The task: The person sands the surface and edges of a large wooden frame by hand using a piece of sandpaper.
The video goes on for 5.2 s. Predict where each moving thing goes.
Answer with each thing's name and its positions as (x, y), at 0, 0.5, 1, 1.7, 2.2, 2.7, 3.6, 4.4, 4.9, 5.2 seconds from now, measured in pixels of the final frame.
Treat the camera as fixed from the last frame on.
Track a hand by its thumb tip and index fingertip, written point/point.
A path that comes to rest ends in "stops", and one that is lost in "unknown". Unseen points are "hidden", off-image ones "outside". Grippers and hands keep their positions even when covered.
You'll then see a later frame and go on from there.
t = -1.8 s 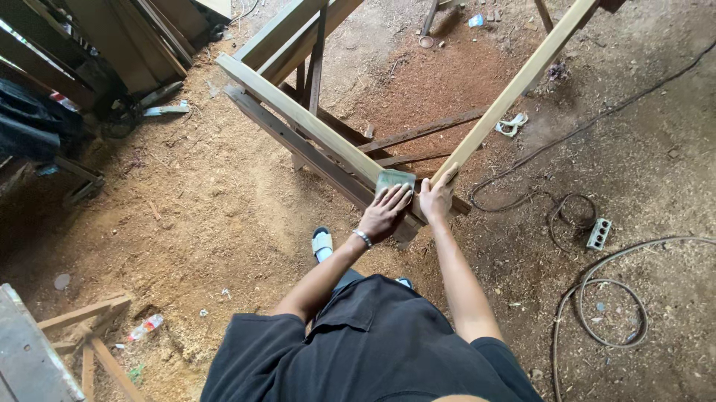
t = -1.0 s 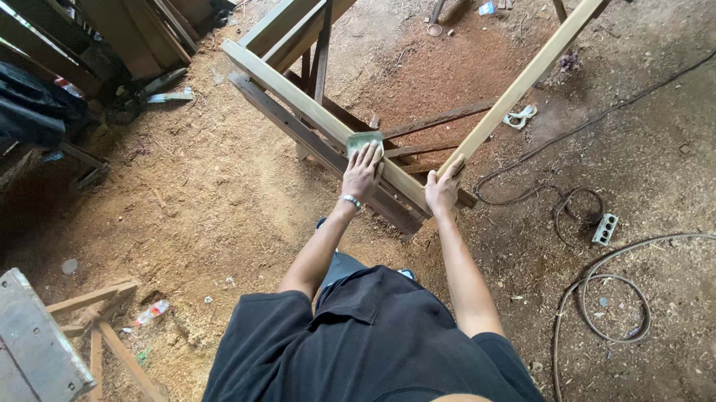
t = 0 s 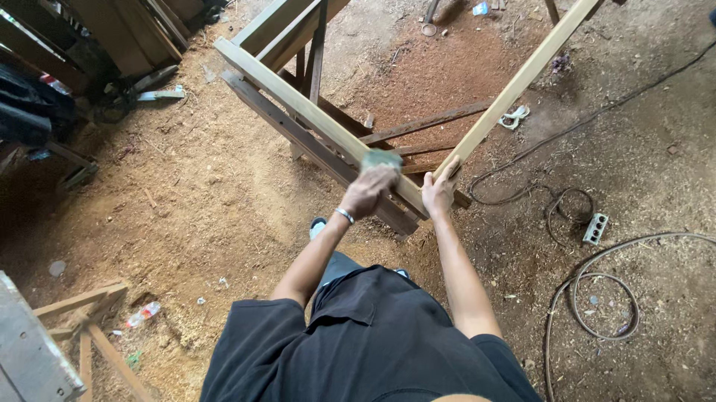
green sandpaper piece: (381, 164) (387, 175) (373, 160) (363, 154) (318, 118) (282, 103) (410, 160) (402, 179) (411, 167) (407, 176)
left hand: (386, 186)/(392, 170) (387, 203)/(397, 184) (384, 185)/(387, 166) (366, 178)/(374, 159) (332, 136)/(334, 120) (301, 116)/(298, 101) (418, 187)/(422, 165) (410, 208)/(415, 186) (422, 194)/(426, 172) (413, 207)/(419, 184)
right hand: (431, 173)/(462, 155) (429, 177)/(460, 156) (418, 170)/(448, 154) (426, 183)/(436, 187) (436, 191)/(447, 196) (431, 187)/(440, 191) (450, 274)/(446, 280) (474, 306)/(471, 310) (430, 359)/(422, 360) (433, 347)/(431, 344)

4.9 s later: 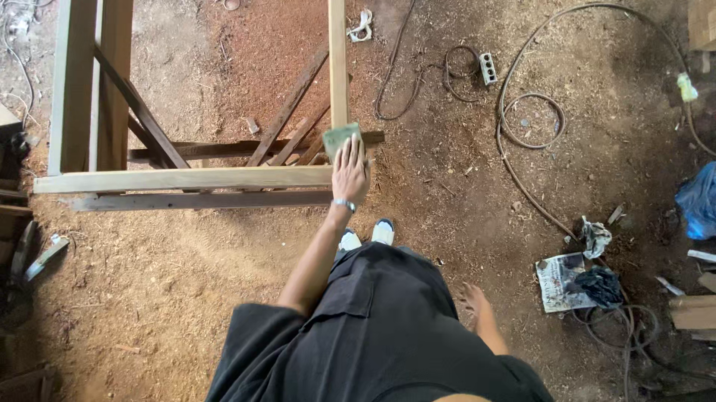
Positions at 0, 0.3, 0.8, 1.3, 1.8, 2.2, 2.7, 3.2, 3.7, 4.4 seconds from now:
green sandpaper piece: (342, 141) (344, 153) (330, 156) (305, 123) (314, 93) (333, 91) (363, 110) (369, 129) (391, 77) (378, 86)
left hand: (368, 159)/(359, 136) (369, 177)/(360, 153) (358, 175)/(348, 152) (339, 127)/(318, 110) (348, 95)/(326, 76) (363, 99)/(345, 79) (396, 111)/(373, 97) (386, 115)/(366, 117) (413, 67)/(393, 61) (400, 75)/(381, 74)
right hand: (462, 280)/(457, 284) (458, 270)/(456, 268) (455, 244)/(455, 248) (493, 204)/(489, 208) (481, 188)/(479, 191) (476, 134)/(478, 130) (409, 18)/outside (395, 21)/(384, 5) (397, 32)/(380, 23) (390, 22)/(388, 25)

